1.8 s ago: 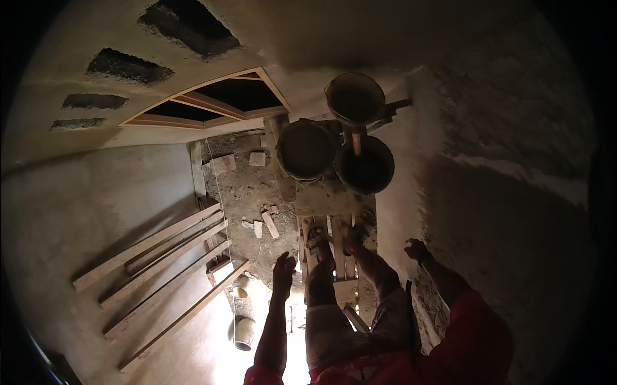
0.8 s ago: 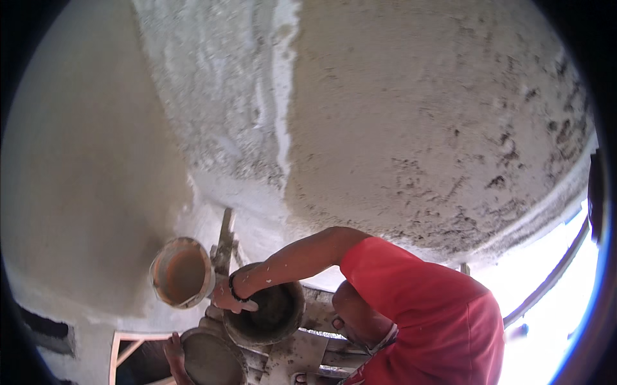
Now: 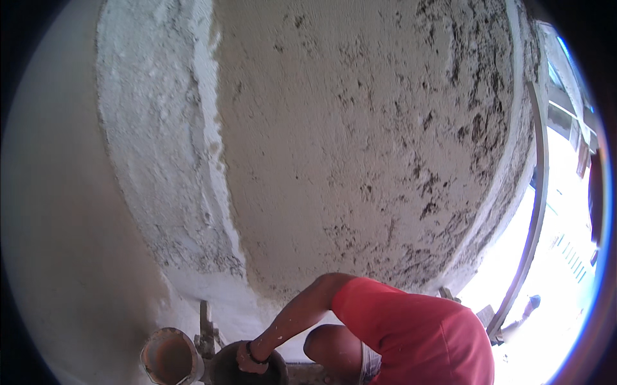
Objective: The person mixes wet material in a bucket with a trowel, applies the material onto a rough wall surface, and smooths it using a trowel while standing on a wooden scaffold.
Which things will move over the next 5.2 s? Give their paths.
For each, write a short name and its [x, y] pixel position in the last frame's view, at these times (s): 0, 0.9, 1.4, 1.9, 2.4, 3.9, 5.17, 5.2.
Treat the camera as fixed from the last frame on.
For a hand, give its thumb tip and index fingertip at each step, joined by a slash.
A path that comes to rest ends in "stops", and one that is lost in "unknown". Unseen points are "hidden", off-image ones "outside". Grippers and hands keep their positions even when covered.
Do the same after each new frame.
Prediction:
wooden-handled trowel: hidden [262, 368] [268, 348] [279, 340] [273, 326] [279, 331] [285, 327] [284, 327]
orange water bucket: [172, 358] [172, 358] [174, 363] [171, 361] [166, 360] [206, 371] [158, 363] [159, 364]
left hand: outside outside [181, 377]/[183, 381] [177, 382]/[178, 381] outside outside/[179, 384] [165, 380]/[165, 379] [163, 384]/[163, 382]
right hand: [256, 366]/[253, 361] [271, 355]/[261, 355] [305, 340]/[299, 331] [315, 334]/[311, 327] [311, 323]/[308, 317] [314, 328]/[310, 322] [321, 324]/[320, 318] [318, 325]/[317, 319]

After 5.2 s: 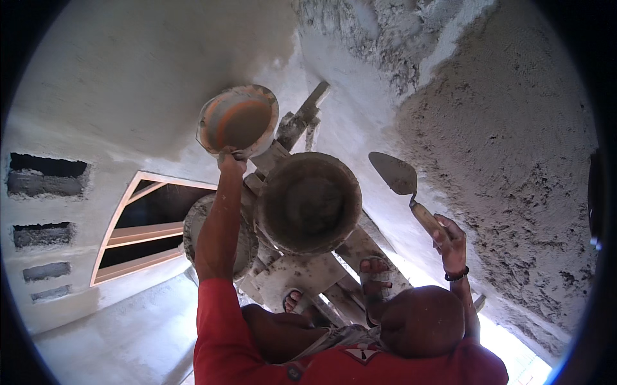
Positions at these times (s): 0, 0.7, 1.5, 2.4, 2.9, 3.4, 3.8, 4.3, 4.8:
wooden-handled trowel: [405, 189] [316, 171] [336, 194] [341, 206] [338, 219] [331, 183] [340, 217] [335, 198] [343, 218]
orange water bucket: [238, 122] [253, 117] stops
left hand: [226, 145]/[227, 143] [253, 168]/[253, 166] [309, 234]/[312, 226] [307, 233]/[305, 222] [333, 249]/[297, 230] [318, 245]/[291, 229] [314, 244]/[299, 227] [314, 238]/[288, 221] [309, 230]/[293, 221]
right hand: [435, 230]/[436, 217] [339, 178]/[338, 173] [355, 194]/[357, 185] [361, 212]/[352, 195] [360, 218]/[348, 212] [351, 183]/[344, 179] [366, 217]/[354, 212] [355, 190]/[343, 184] [364, 214]/[357, 212]

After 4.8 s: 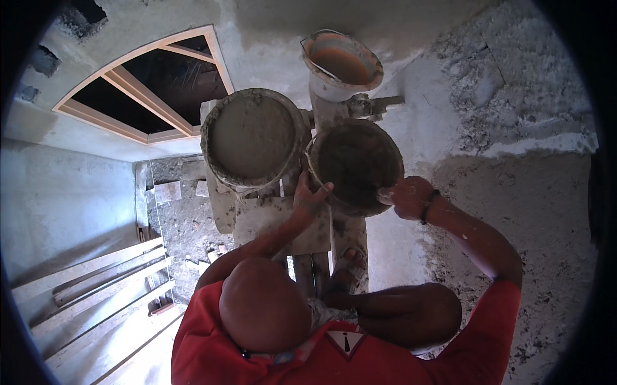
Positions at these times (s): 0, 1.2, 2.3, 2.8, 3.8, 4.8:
wooden-handled trowel: [374, 193] [367, 180] [374, 188] [313, 91] [285, 138] [266, 141]
left hand: [331, 184]/[314, 169] [330, 190]/[315, 164] [335, 192]/[318, 170] [341, 193]/[328, 181] stops
right hand: [397, 200]/[387, 195] [389, 182]/[371, 179] [393, 193]/[389, 188] [360, 110]/[350, 88] [299, 143]/[296, 133] [304, 145]/[299, 135]

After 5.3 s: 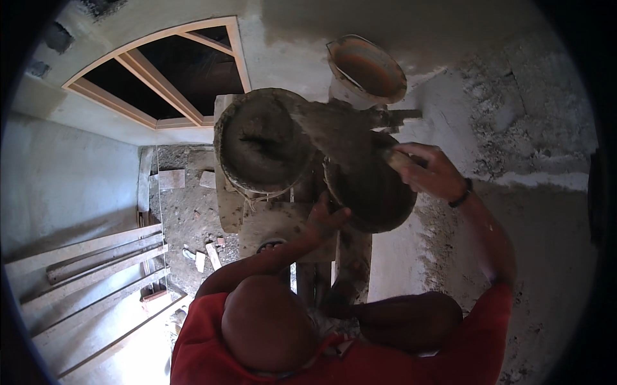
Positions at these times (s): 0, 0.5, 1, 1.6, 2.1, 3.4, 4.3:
wooden-handled trowel: [352, 137] [390, 185] [397, 200] [288, 91] [293, 125] [286, 137] [395, 178]
right hand: [403, 173]/[394, 153] [417, 206]/[415, 187] [419, 211]/[406, 202] [326, 97]/[314, 92] [317, 127]/[303, 119] [335, 141]/[321, 126] [426, 196]/[418, 179]

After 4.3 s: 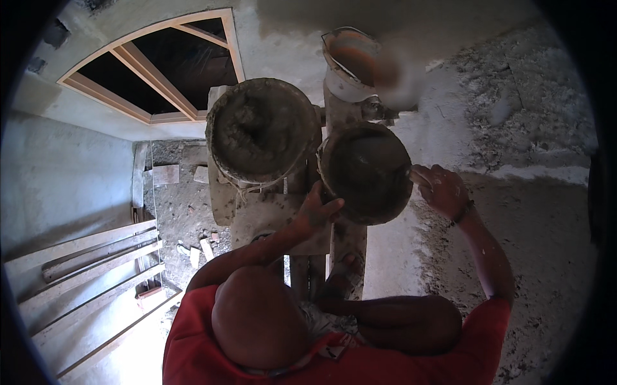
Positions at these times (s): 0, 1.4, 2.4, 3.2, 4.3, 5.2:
wooden-handled trowel: [391, 168] [377, 114] [278, 121] [280, 136] [373, 141] [379, 193]
right hand: [424, 187]/[415, 169] [420, 150]/[408, 127] [305, 116]/[289, 110] [309, 135]/[297, 124] [424, 160]/[413, 144] [395, 207]/[392, 204]

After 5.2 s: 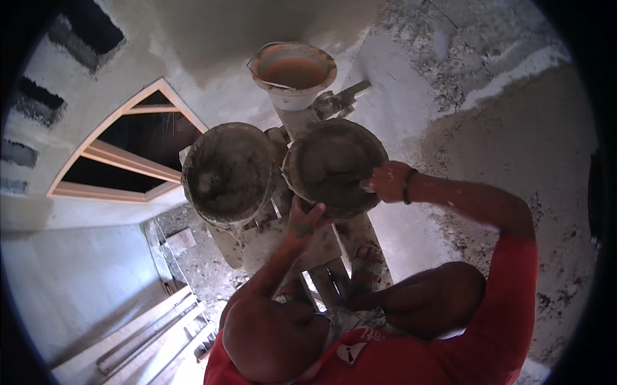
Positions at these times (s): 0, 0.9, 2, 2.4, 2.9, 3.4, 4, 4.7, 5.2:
wooden-handled trowel: [357, 183] [355, 165] [346, 168] [345, 154] hidden hidden [362, 153] [350, 178] [350, 177]
left hand: [324, 205]/[313, 189] [325, 207]/[315, 191] [329, 205]/[317, 189] [331, 202]/[336, 200] [301, 192]/[302, 194] [302, 207]/[300, 186] [315, 198]/[314, 191] [314, 190]/[313, 189] [314, 190]/[314, 190]
right hand: [377, 188]/[373, 187] [371, 175]/[369, 171] [364, 186]/[361, 181] [357, 152]/[359, 149] [356, 181]/[354, 178] [349, 173]/[347, 168] [373, 159]/[372, 160] [376, 184]/[367, 172] [368, 180]/[367, 179]

